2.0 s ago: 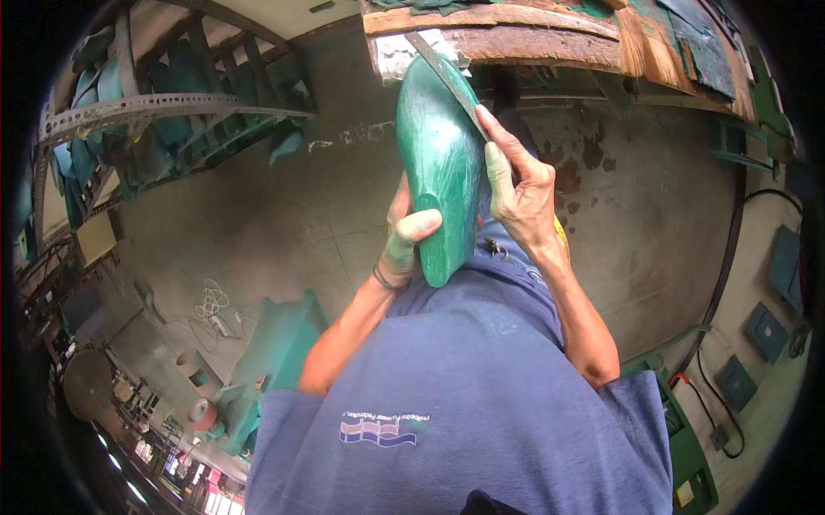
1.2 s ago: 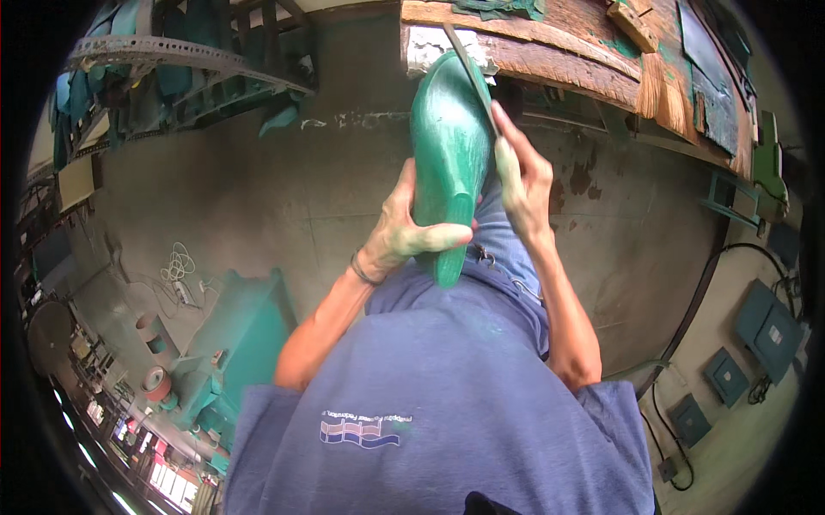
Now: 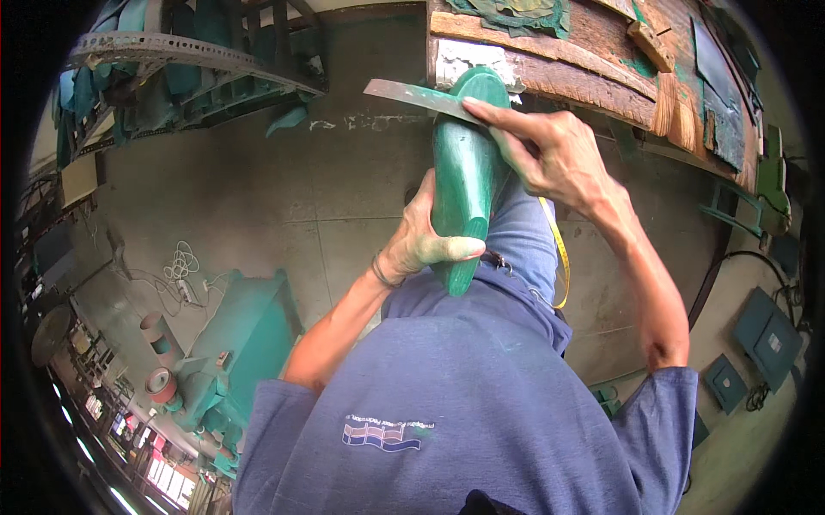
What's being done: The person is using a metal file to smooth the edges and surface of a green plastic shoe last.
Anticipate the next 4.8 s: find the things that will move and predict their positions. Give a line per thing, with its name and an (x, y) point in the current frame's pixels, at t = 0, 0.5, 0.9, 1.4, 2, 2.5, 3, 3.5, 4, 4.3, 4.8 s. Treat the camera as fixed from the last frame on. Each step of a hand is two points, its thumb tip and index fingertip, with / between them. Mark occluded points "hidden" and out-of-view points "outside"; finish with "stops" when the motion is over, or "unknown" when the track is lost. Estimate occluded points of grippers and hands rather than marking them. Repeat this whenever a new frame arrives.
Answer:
flat metal file: (445, 104) (448, 132) (472, 94) (461, 160) (476, 78) (486, 62) (497, 119) (490, 145) (495, 122) (486, 164) (480, 128)
left hand: (478, 248)/(467, 169) (486, 249)/(463, 172) (499, 251)/(458, 176) (498, 240)/(451, 171) (474, 248)/(451, 170) (470, 245)/(475, 173) (469, 251)/(481, 177) (459, 249)/(479, 186) (446, 248)/(477, 196) stops
right hand: (503, 154)/(469, 122) (504, 169)/(475, 147) (523, 151)/(495, 113) (517, 206)/(491, 164) (514, 127)/(498, 90) (515, 119)/(507, 83) (522, 173)/(518, 133) (512, 197)/(518, 158) (509, 181)/(512, 143) (507, 207)/(516, 165) (502, 177)/(505, 138)

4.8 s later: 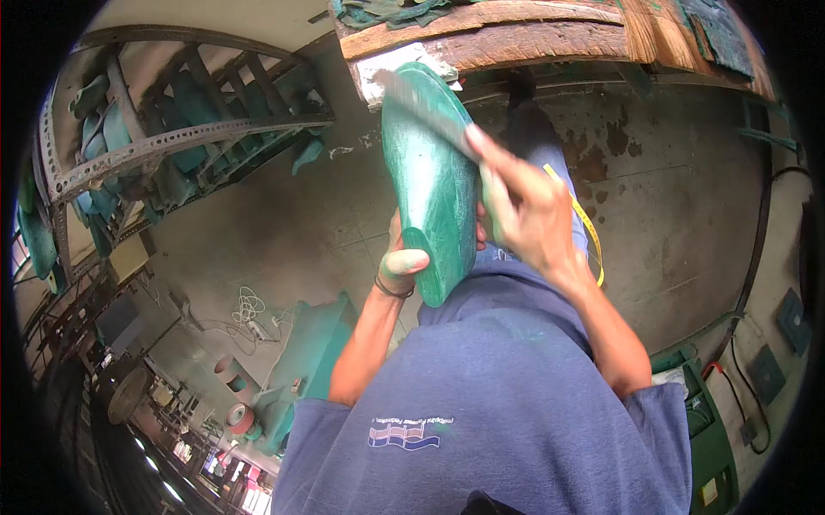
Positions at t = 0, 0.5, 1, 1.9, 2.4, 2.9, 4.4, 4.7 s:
green plastic shoe last: (432, 182) (434, 182) (425, 192) (416, 191) (418, 187) (431, 150) (462, 155) (460, 159)
flat metal file: (445, 125) (445, 89) (455, 95) (454, 91) (451, 158) (524, 35) (423, 123) (394, 126)
left hand: (425, 253)/(465, 189) (405, 259)/(474, 192) (359, 248)/(456, 192) (323, 241)/(430, 179) (330, 234)/(427, 171) (433, 212)/(448, 141) (484, 218)/(473, 154) (491, 222)/(471, 154)
right hand: (484, 167)/(474, 126) (480, 139)/(465, 96) (490, 176)/(481, 126) (492, 172)/(480, 123) (497, 215)/(482, 174) (542, 94)/(537, 58) (486, 96)/(449, 102) (461, 109)/(430, 106)

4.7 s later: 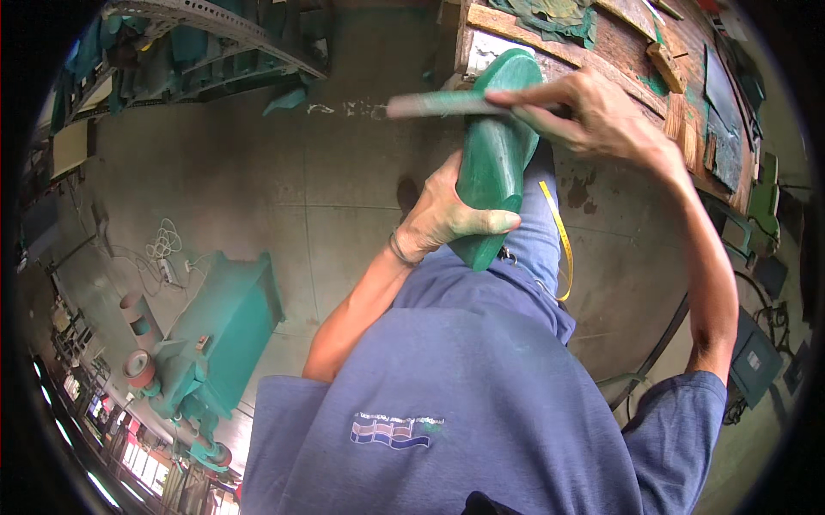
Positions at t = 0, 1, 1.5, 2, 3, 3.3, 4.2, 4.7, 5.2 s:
green plastic shoe last: (496, 158) (484, 161) (495, 163) (506, 166) (476, 155) (489, 146) (481, 179) (474, 181) (470, 181)
flat metal file: (464, 103) (508, 143) (507, 146) (489, 100) (503, 119) (563, 37) (497, 95) (490, 92) (504, 123)
left hand: (512, 224)/(499, 158) (516, 225)/(485, 155) (527, 228)/(485, 161) (533, 230)/(472, 165) (501, 217)/(477, 161) (499, 218)/(495, 157) (477, 251)/(482, 188) (461, 253)/(475, 190) (456, 258)/(473, 191)
right hand: (537, 120)/(506, 103) (582, 157)/(541, 128) (567, 169)/(533, 134) (537, 143)/(521, 108) (544, 138)/(539, 103) (573, 85)/(576, 52) (534, 152)/(526, 116) (533, 144)/(522, 108) (549, 159)/(534, 124)

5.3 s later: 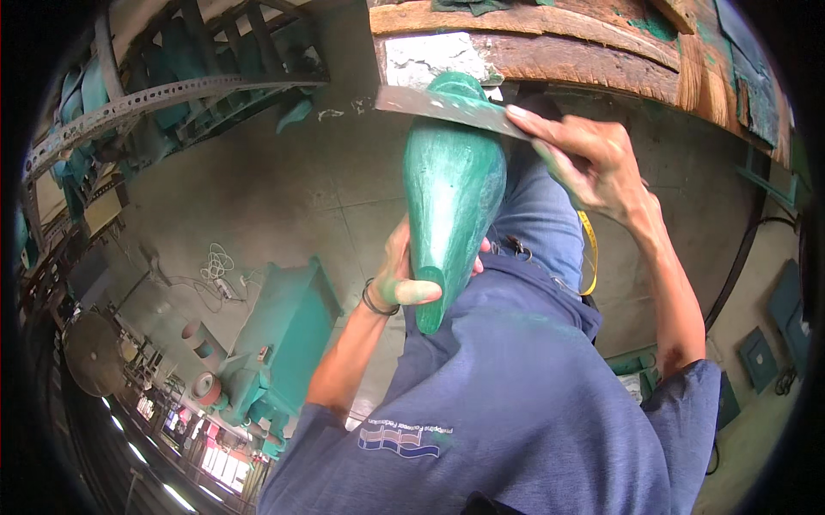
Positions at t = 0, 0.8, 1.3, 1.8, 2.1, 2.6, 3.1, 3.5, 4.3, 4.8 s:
green plastic shoe last: (452, 197) (455, 195) (457, 193) (462, 195) (452, 199) (395, 195) (399, 194) (396, 192) (391, 190) (403, 187)
flat metal file: (472, 115) (461, 110) (433, 87) (466, 105) (500, 75) (497, 103) (489, 95) (495, 166) (475, 84) (465, 59)
left hand: (439, 291)/(467, 200) (444, 291)/(464, 199) (447, 288)/(463, 195) (469, 286)/(469, 190) (416, 277)/(463, 197) (292, 243)/(412, 190) (303, 248)/(410, 193) (308, 250)/(414, 196) (299, 242)/(398, 189) (335, 259)/(411, 179)
right hand: (539, 146)/(506, 113) (534, 136)/(496, 105) (520, 117)/(476, 88) (528, 154)/(503, 119) (541, 142)/(530, 103) (545, 158)/(531, 119) (541, 151)/(523, 114) (536, 208)/(521, 175) (513, 145)/(501, 108) (518, 105)/(498, 69)

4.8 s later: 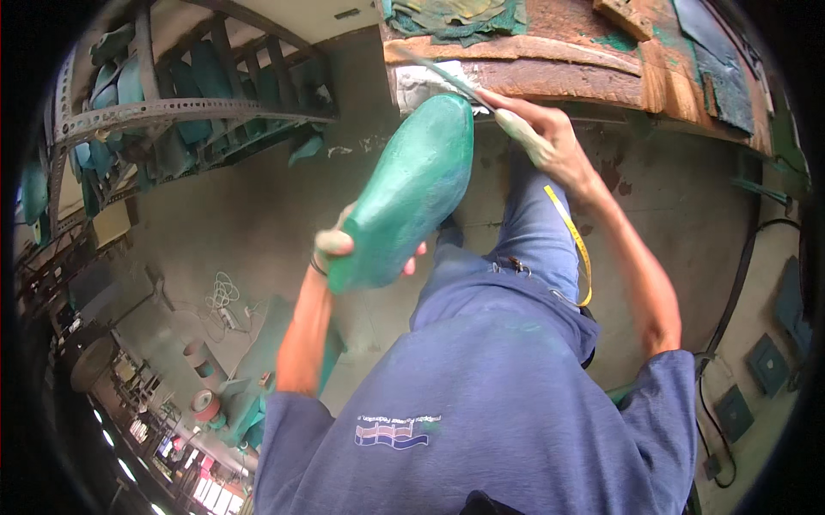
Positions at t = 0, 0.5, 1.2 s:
green plastic shoe last: (409, 191) (465, 177) (462, 174)
flat metal file: (458, 85) (556, 123) (550, 127)
left hand: (349, 246)/(415, 189) (475, 190)/(475, 167) (462, 199)/(478, 168)
right hand: (502, 119)/(484, 92) (555, 170)/(559, 144) (553, 174)/(558, 146)

